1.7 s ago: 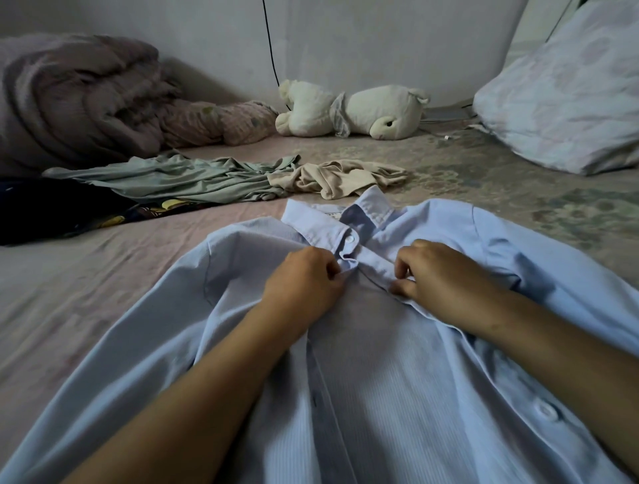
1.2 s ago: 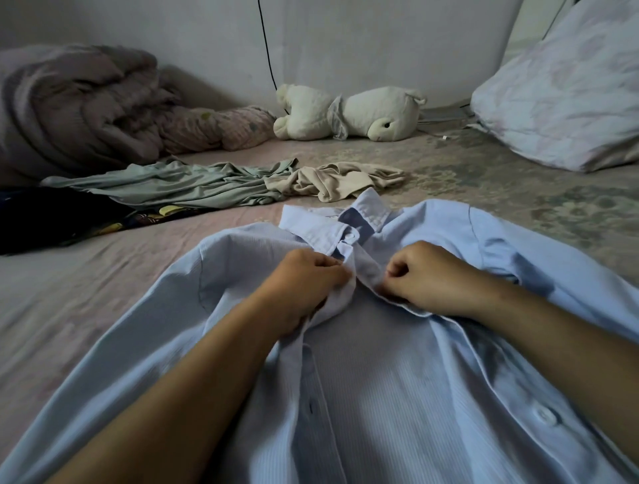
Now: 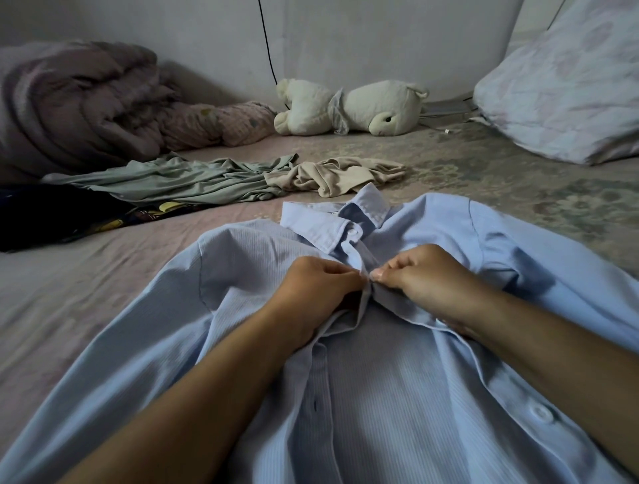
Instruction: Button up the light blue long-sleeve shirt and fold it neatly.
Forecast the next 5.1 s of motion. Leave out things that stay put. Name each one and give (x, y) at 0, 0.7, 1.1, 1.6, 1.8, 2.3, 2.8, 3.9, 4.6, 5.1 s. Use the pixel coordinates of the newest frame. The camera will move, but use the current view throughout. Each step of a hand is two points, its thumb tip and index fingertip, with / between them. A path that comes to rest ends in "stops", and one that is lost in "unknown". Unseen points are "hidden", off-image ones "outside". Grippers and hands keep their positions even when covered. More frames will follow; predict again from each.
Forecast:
light blue long-sleeve shirt: (369, 364) (371, 364) (373, 365) (372, 367) (371, 366) (371, 365) (371, 367) (384, 420) (378, 413) (379, 421)
left hand: (363, 275)/(368, 284) (380, 281)/(374, 287) (381, 282)/(380, 290) (371, 278)/(373, 290) (373, 276)/(370, 282) (375, 279)/(368, 282) (371, 265)/(367, 282) (380, 318)/(351, 344) (379, 301)/(362, 325) (374, 332)/(377, 358)
right hand: (368, 272)/(380, 289) (375, 266)/(384, 293) (368, 270)/(379, 271) (381, 269)/(386, 263) (378, 264)/(391, 257) (376, 268)/(390, 270) (381, 263)/(396, 253) (389, 332)/(418, 347) (382, 320)/(406, 345) (389, 330)/(405, 366)

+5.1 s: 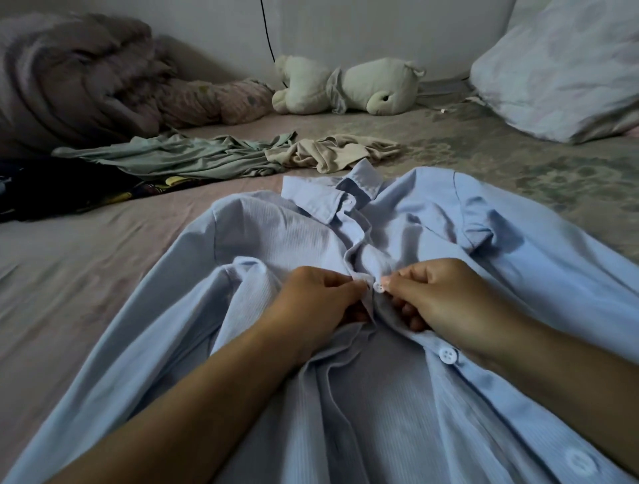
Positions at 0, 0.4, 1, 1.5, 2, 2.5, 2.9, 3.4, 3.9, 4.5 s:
light blue long-sleeve shirt: (367, 349) (366, 345) (369, 346) (371, 347) (371, 346) (373, 349) (370, 347) (391, 386) (388, 397) (388, 399)
left hand: (365, 280)/(367, 303) (371, 284)/(373, 298) (378, 292)/(378, 297) (386, 289)/(383, 297) (380, 280)/(383, 297) (376, 275)/(379, 295) (383, 280)/(386, 295) (392, 353)/(364, 345) (340, 344)/(347, 342) (374, 321)/(362, 344)
right hand: (378, 278)/(389, 305) (375, 275)/(378, 300) (380, 274)/(380, 298) (378, 271)/(388, 273) (384, 276)/(400, 281) (383, 269)/(401, 277) (387, 277)/(399, 285) (419, 349)/(422, 347) (428, 356)/(466, 368) (386, 353)/(438, 376)

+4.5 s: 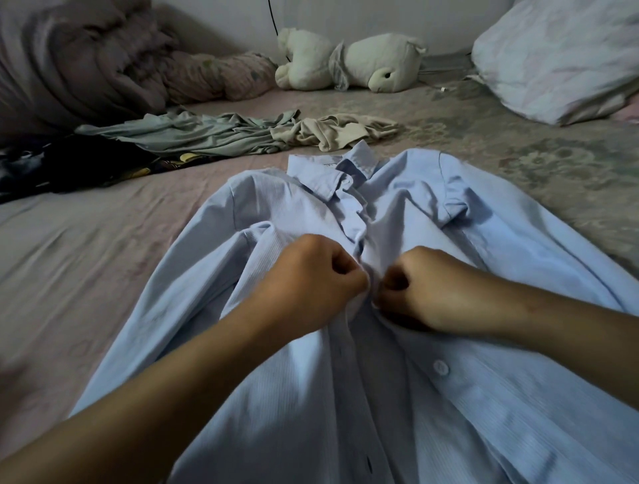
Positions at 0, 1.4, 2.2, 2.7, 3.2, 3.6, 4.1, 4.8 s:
light blue long-sleeve shirt: (369, 325) (375, 310) (385, 312) (391, 321) (391, 324) (386, 315) (391, 317) (382, 318)
left hand: (362, 271)/(352, 288) (363, 281)/(380, 304) (384, 300)/(387, 305) (395, 304)/(391, 309) (386, 296)/(376, 308) (381, 286)/(384, 302) (382, 286)/(374, 292) (391, 282)/(379, 304)
right hand: (370, 295)/(406, 308) (380, 289)/(384, 308) (378, 285)/(382, 308) (389, 294)/(390, 316) (391, 294)/(391, 311) (382, 290)/(401, 278) (388, 289)/(409, 275) (391, 280)/(398, 274)

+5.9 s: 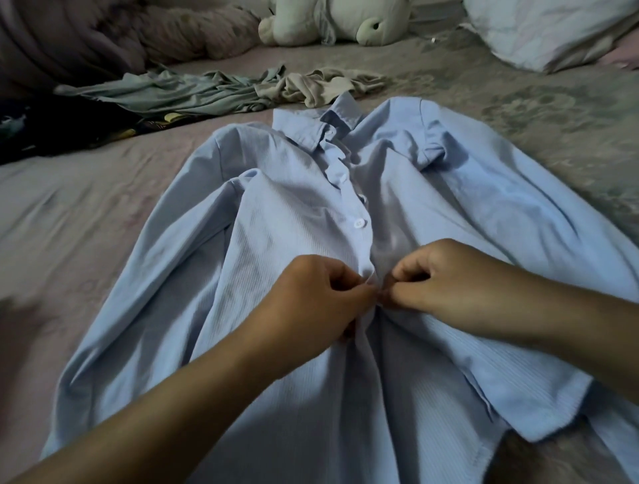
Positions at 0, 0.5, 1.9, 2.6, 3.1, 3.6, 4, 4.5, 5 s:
light blue long-sleeve shirt: (367, 277) (366, 273) (372, 269) (362, 276) (370, 281) (381, 279) (384, 283) (384, 282) (377, 273)
left hand: (376, 284)/(370, 310) (371, 284)/(378, 301) (378, 289)/(375, 300) (357, 241)/(355, 250) (358, 258)/(355, 267) (402, 307)/(369, 287) (369, 288)/(364, 293) (374, 311)/(371, 317) (371, 226)/(342, 247)
right hand: (374, 296)/(395, 307) (370, 292)/(373, 306) (362, 278)/(396, 304) (351, 237)/(361, 250) (519, 289)/(481, 286) (534, 356)/(481, 356) (535, 335)/(489, 341) (537, 415)/(503, 404) (382, 220)/(382, 234)

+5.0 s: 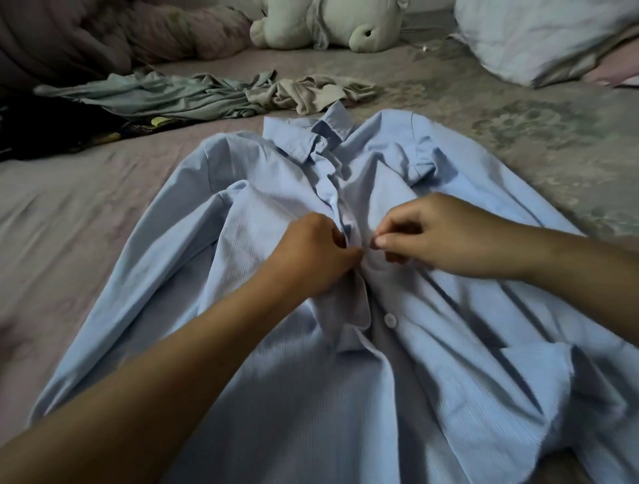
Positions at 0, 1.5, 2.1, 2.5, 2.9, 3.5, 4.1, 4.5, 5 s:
light blue long-sleeve shirt: (367, 294) (360, 268) (359, 272) (355, 269) (353, 265) (349, 262) stops
left hand: (362, 245)/(333, 266) (366, 240)/(361, 251) (349, 245)/(347, 263) (325, 226)/(327, 242) (347, 198)/(325, 212) (325, 203)/(326, 209) (339, 203)/(339, 211) (340, 201)/(337, 205) (338, 200)/(338, 203)
right hand: (373, 242)/(374, 255) (353, 244)/(362, 256) (358, 247)/(357, 228) (395, 229)/(375, 228) (369, 227)/(374, 239) (347, 214)/(340, 221) (341, 204)/(344, 216) (345, 204)/(349, 214) (341, 200)/(346, 212)

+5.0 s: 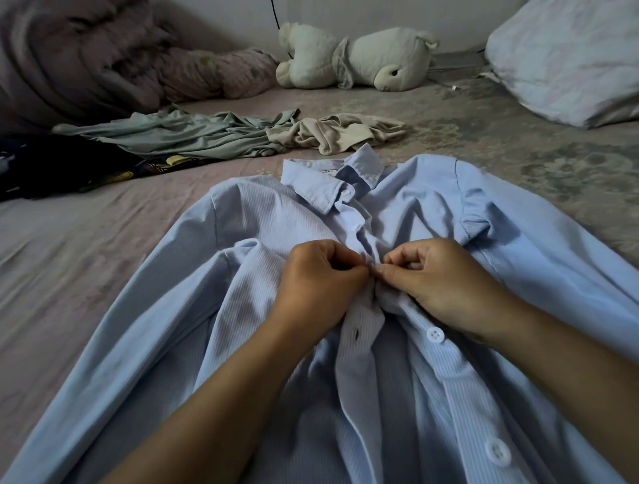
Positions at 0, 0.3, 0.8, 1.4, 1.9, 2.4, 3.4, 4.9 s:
light blue long-sleeve shirt: (374, 347) (374, 347) (369, 336) (377, 323) (370, 325) (368, 323) (360, 319) (356, 271)
left hand: (367, 266)/(368, 271) (361, 253)/(360, 274) (313, 238)/(300, 242) (347, 227)/(338, 237) (341, 224)/(347, 221) (351, 229)/(351, 236) (318, 207)/(315, 223) (320, 163)/(323, 160)
right hand: (371, 266)/(377, 280) (374, 260)/(380, 274) (416, 259)/(432, 273) (360, 229)/(360, 232) (366, 234)/(368, 249) (345, 234)/(353, 248) (390, 208)/(375, 215) (368, 170)/(358, 164)

